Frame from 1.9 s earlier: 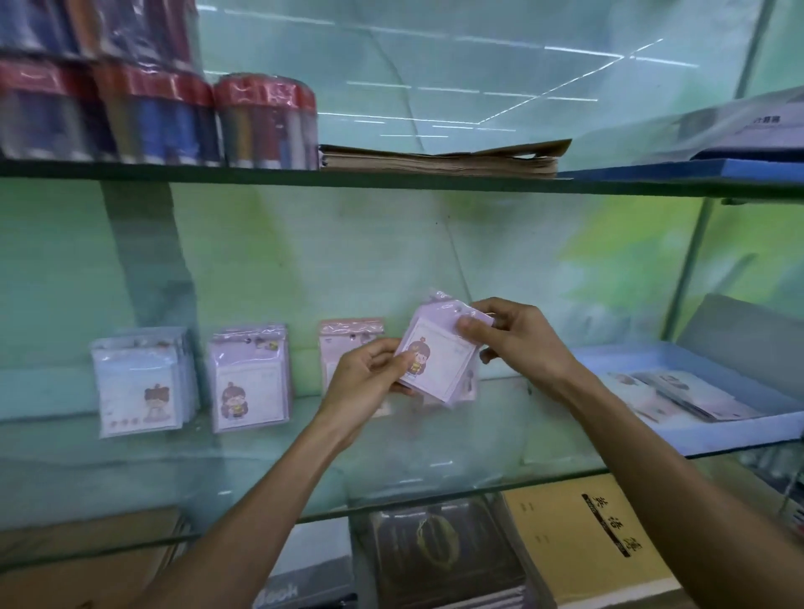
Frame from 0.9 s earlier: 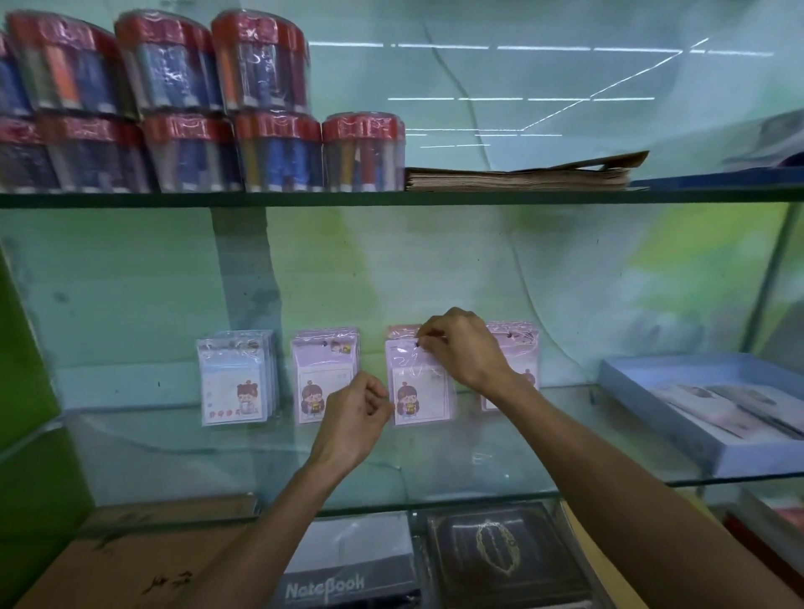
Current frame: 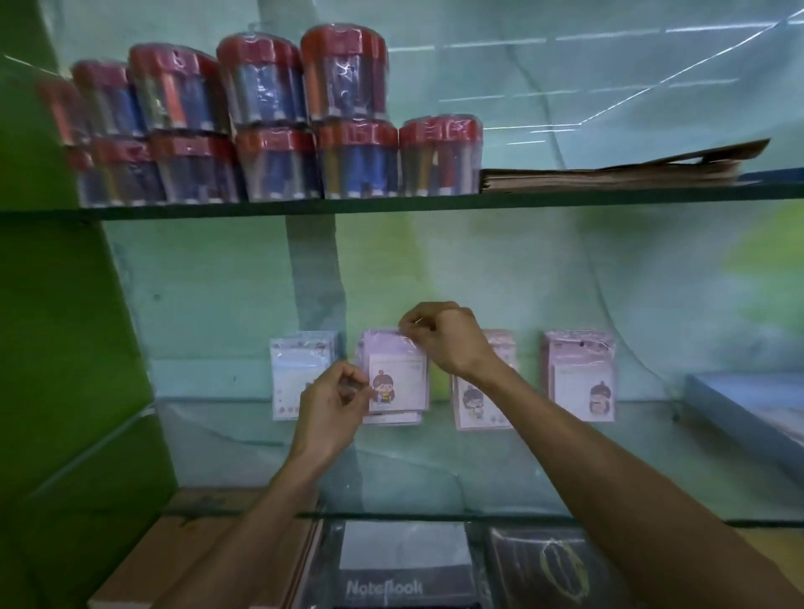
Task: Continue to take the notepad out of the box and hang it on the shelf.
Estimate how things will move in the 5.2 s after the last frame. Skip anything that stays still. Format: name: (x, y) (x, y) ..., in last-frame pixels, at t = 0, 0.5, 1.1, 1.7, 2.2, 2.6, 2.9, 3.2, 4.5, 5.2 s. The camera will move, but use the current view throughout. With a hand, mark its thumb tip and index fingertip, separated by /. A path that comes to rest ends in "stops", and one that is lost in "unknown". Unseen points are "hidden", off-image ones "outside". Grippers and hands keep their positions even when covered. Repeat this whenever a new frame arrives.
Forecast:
purple cartoon notepad: (397, 373) (389, 385) (367, 386) stops
peach-pink cartoon notepad: outside outside outside outside outside outside outside outside (516, 356) (489, 389)
left hand: (370, 390)/(367, 387) (360, 399)/(356, 395) (517, 360)/(520, 358) (778, 376)/(784, 376) (755, 363)/(759, 363) (740, 360)/(747, 357) (746, 373)/(762, 340) (735, 380)/(776, 355) (426, 352)/(445, 359) (449, 354)/(468, 365)
right hand: (409, 328)/(400, 331) (390, 343)/(392, 334) (596, 349)/(590, 347) outside outside/(789, 398) outside outside outside/(793, 364) (535, 313)/(525, 311) (546, 331)/(536, 330)

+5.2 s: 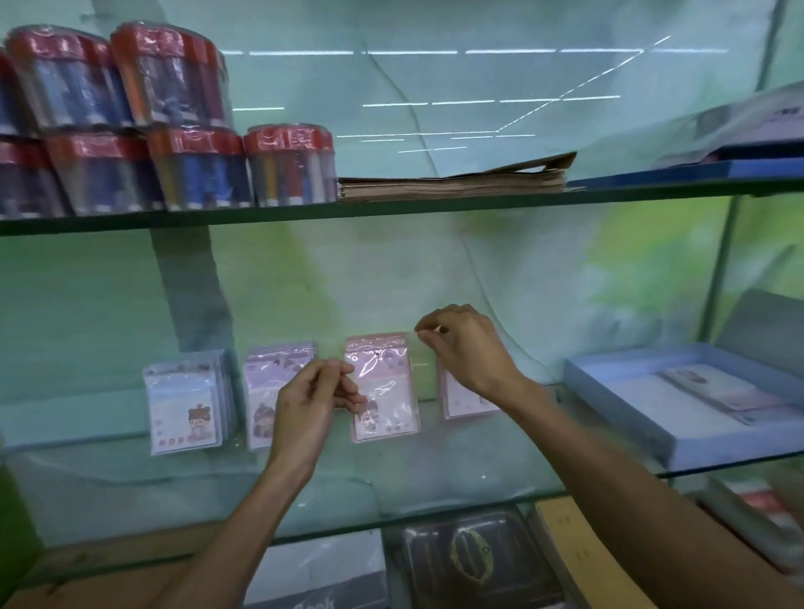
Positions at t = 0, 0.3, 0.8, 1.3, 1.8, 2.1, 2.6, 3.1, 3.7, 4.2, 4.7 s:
pink cartoon notepad: (719, 388) (719, 388) (703, 382) (667, 347) (614, 331) (603, 349) (568, 334) (493, 360) (473, 375) stops
blue cartoon notepad: (763, 412) (763, 412) (763, 412) (763, 412) (763, 412) (763, 412) (763, 412) (763, 412) (763, 412) (763, 412) (753, 374)
left hand: (332, 363)/(351, 373) (458, 350)/(477, 360) (596, 335)/(613, 347) (593, 333)/(596, 331) (588, 335)/(584, 330) (574, 360)/(591, 354) (489, 343)/(503, 328) (473, 368)/(462, 346) (458, 376)/(455, 362) (564, 359)/(568, 352) (641, 345)/(645, 343)
right hand: (427, 331)/(419, 331) (580, 352)/(576, 347) (705, 392)/(722, 376) (724, 323)/(731, 349) (670, 304)/(646, 319) (632, 332)/(618, 338) (602, 308)/(593, 304) (514, 332)/(509, 325) (491, 344)/(486, 332) (659, 384)/(674, 363) (734, 394)/(769, 392)

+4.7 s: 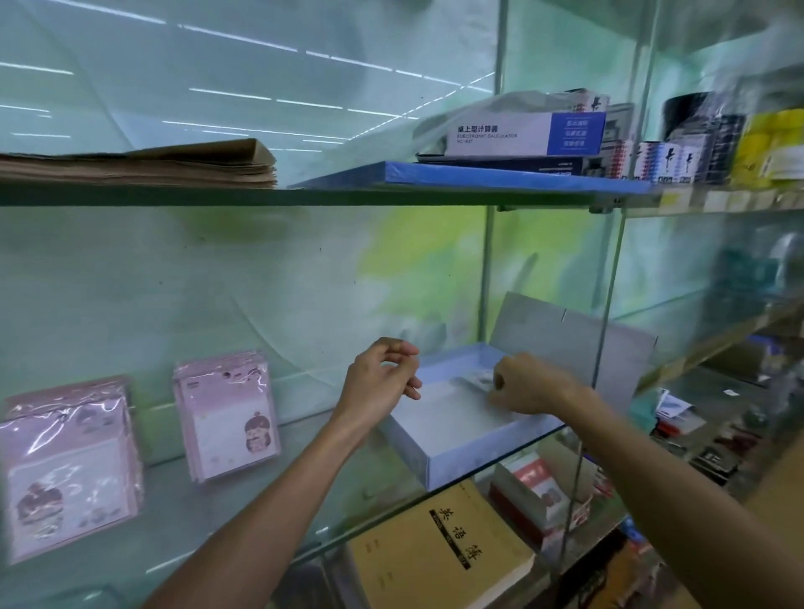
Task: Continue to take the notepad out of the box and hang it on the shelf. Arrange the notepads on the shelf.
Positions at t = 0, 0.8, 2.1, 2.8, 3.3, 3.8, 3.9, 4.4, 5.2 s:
blue cartoon notepad: (487, 383) (434, 345) (10, 447) outside outside outside outside outside outside
left hand: (410, 360)/(414, 356) (401, 351)/(410, 339) outside/(12, 447) outside outside outside outside outside outside
right hand: (496, 392)/(516, 389) (458, 316)/(446, 354) (91, 369)/(80, 370) outside outside outside outside outside outside

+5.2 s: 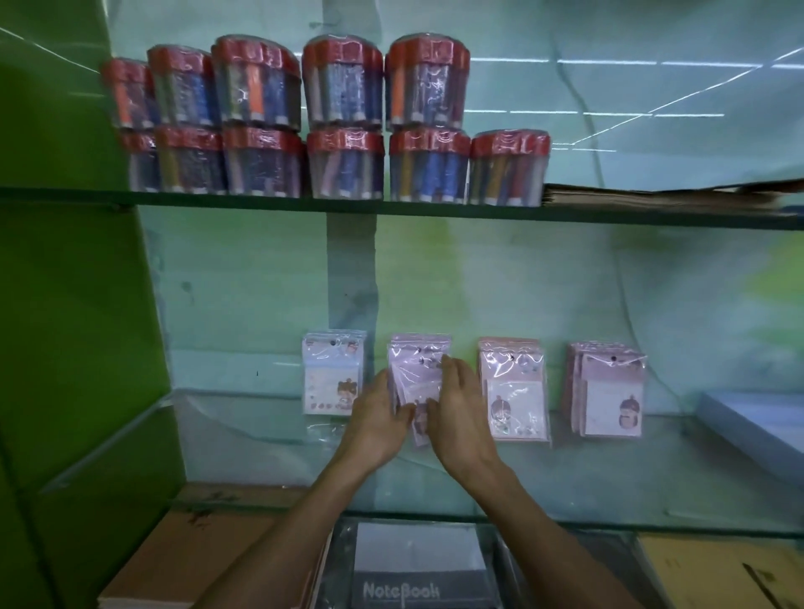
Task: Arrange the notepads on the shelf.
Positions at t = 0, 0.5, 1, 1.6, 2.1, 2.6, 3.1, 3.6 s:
left hand: (412, 403)/(411, 373) (395, 389)/(403, 362) (388, 387)/(395, 363) (404, 392)/(405, 339) (490, 403)/(485, 371) (486, 401)/(479, 368) (600, 398)/(570, 356) (582, 405)/(571, 388)
right hand: (439, 389)/(432, 364) (432, 386)/(463, 340) (430, 386)/(448, 359) (500, 359)/(517, 322) (544, 410)/(550, 381) (548, 415)/(544, 382) (660, 392)/(676, 363) (637, 404)/(627, 393)

